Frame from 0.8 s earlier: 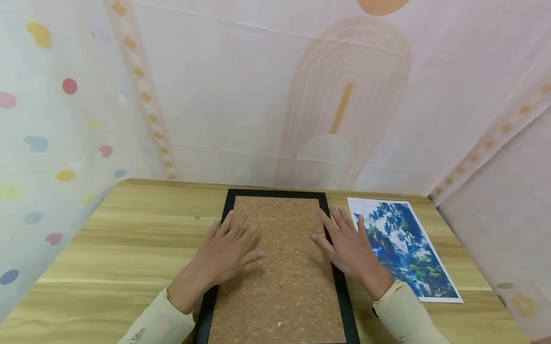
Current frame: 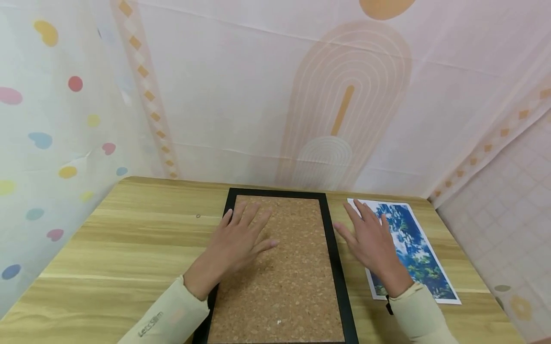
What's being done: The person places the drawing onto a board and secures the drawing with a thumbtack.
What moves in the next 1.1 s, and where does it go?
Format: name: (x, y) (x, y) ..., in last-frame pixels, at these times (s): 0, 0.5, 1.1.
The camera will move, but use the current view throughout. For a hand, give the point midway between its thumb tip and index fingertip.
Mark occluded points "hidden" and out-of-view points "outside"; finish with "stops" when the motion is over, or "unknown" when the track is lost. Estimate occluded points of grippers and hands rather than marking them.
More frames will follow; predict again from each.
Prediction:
right hand: (326, 213) (344, 209) (365, 209)

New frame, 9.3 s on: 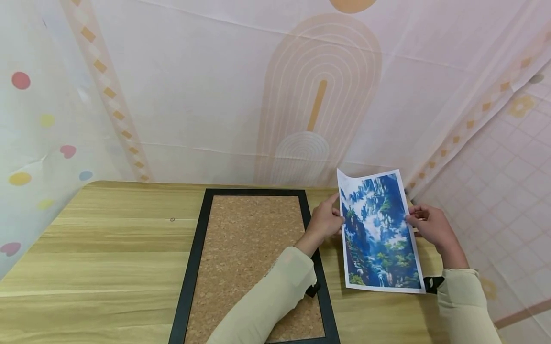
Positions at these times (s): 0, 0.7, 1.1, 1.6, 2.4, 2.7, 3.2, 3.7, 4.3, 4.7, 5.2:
blue landscape drawing: (378, 231) (374, 227) (372, 226) (371, 224) (371, 223) (370, 223) (372, 223) (370, 224) stops
left hand: (328, 203) (324, 202) (322, 205) (320, 206) stops

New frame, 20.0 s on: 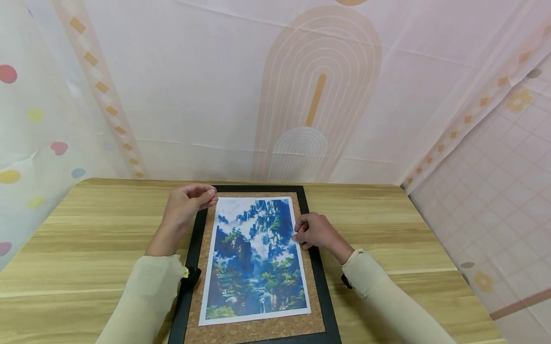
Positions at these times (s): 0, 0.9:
small metal thumbtack: (214, 191) (225, 191)

